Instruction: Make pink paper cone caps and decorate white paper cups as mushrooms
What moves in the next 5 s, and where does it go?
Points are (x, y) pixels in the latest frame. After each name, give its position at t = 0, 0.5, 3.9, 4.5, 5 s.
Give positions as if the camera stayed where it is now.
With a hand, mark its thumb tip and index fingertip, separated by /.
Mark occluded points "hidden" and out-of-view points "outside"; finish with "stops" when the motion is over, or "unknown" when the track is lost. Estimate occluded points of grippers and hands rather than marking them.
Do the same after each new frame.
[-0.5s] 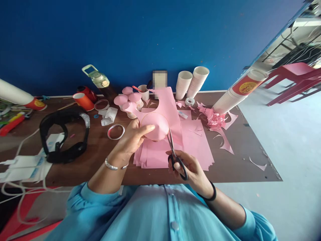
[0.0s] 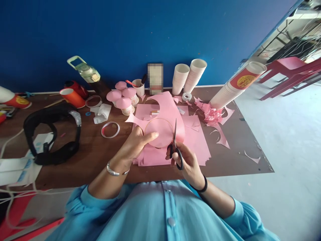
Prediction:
pink paper circle: (155, 129) (160, 134) (157, 133) stops
pink paper sheet with round cutouts: (168, 111) (171, 111) (173, 114) stops
small pointed pink paper offcut: (130, 114) (134, 121) (139, 114) stops

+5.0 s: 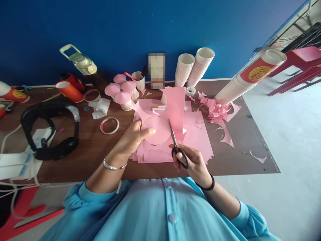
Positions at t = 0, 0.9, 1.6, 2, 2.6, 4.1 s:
black-handled scissors: (176, 147) (177, 149) (177, 149) (180, 147) (179, 144) (196, 134)
pink paper circle: (156, 130) (155, 129) (154, 128) (156, 128) (156, 129) (141, 120)
pink paper sheet with round cutouts: (175, 111) (178, 112) (180, 111) (183, 111) (186, 114) (178, 122)
small pointed pink paper offcut: (139, 110) (142, 106) (143, 104) (147, 102) (148, 101) (126, 100)
left hand: (157, 130)/(156, 132) (157, 128)/(158, 124) (157, 126)/(159, 122) (157, 126)/(161, 121) (158, 127)/(162, 118) (143, 118)/(142, 114)
right hand: (176, 152)/(168, 149) (176, 154)/(168, 150) (176, 153)/(168, 149) (178, 153)/(171, 148) (175, 151)/(171, 145) (190, 136)/(190, 126)

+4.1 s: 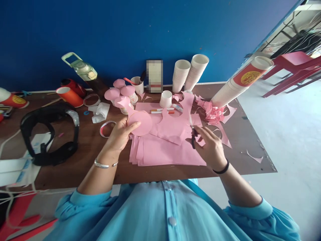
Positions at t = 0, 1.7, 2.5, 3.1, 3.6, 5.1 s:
black-handled scissors: (194, 135) (159, 129) stops
pink paper sheet with round cutouts: (177, 125) (172, 114) stops
small pointed pink paper offcut: (126, 104) (143, 101) (144, 101) (145, 101) stops
left hand: (142, 122)/(141, 117) (144, 117)/(145, 125) unknown
right hand: (188, 137)/(188, 128) (155, 135)/(154, 129) (155, 135)/(154, 131) (155, 134)/(154, 131) (156, 135)/(155, 131) (156, 137)/(155, 133)

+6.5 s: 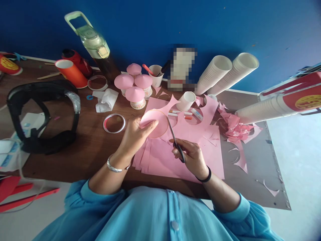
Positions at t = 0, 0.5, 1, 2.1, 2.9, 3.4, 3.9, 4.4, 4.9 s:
pink paper circle: (154, 124) (153, 124) (154, 126) (150, 125) (150, 127) (150, 127) (150, 129) stops
small pointed pink paper offcut: (172, 103) (172, 104) (175, 108) (175, 114) (173, 122) (173, 122) (171, 125) stops

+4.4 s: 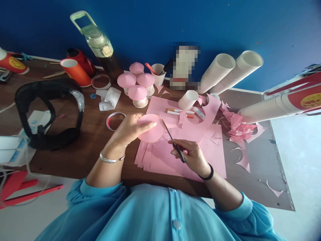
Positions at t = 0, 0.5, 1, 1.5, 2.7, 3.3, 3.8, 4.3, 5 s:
black-handled scissors: (174, 143) (174, 144) (174, 143) (175, 144) (175, 145) (174, 144) (175, 144) (175, 144) (201, 129)
pink paper circle: (150, 128) (150, 126) (151, 128) (151, 127) hidden (154, 135) (155, 136) (154, 136) (155, 125)
small pointed pink paper offcut: (173, 124) (172, 123) (172, 124) (167, 120) hidden (170, 127) hidden hidden hidden
right hand: (169, 151)/(167, 145) (170, 151)/(167, 145) (169, 151)/(167, 145) (169, 151)/(167, 145) (169, 152)/(167, 145) (168, 151)/(167, 144) (169, 151)/(167, 144) (169, 151)/(166, 145) (198, 136)/(191, 127)

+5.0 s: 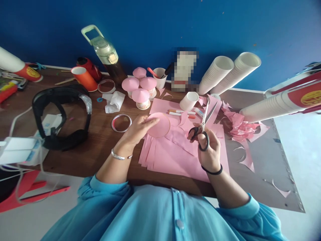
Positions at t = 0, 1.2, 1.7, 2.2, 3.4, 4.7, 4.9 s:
black-handled scissors: (202, 128) (201, 137) (202, 124) (189, 121) (197, 128) (188, 132) (185, 135)
pink paper circle: (158, 125) (174, 140) (172, 126) (174, 121) (169, 129) (164, 128) (165, 130)
left hand: (160, 120)/(158, 125) (181, 147)/(178, 129) (178, 123)/(176, 117) (178, 119)/(178, 117) (176, 125)/(174, 122) (173, 122)/(165, 128) (174, 123)/(162, 129)
right hand: (199, 134)/(192, 127) (187, 144)/(189, 132) (190, 133)/(190, 121) (178, 128)/(183, 121) (190, 135)/(188, 124) (183, 138)/(182, 128) (181, 142)/(179, 132)

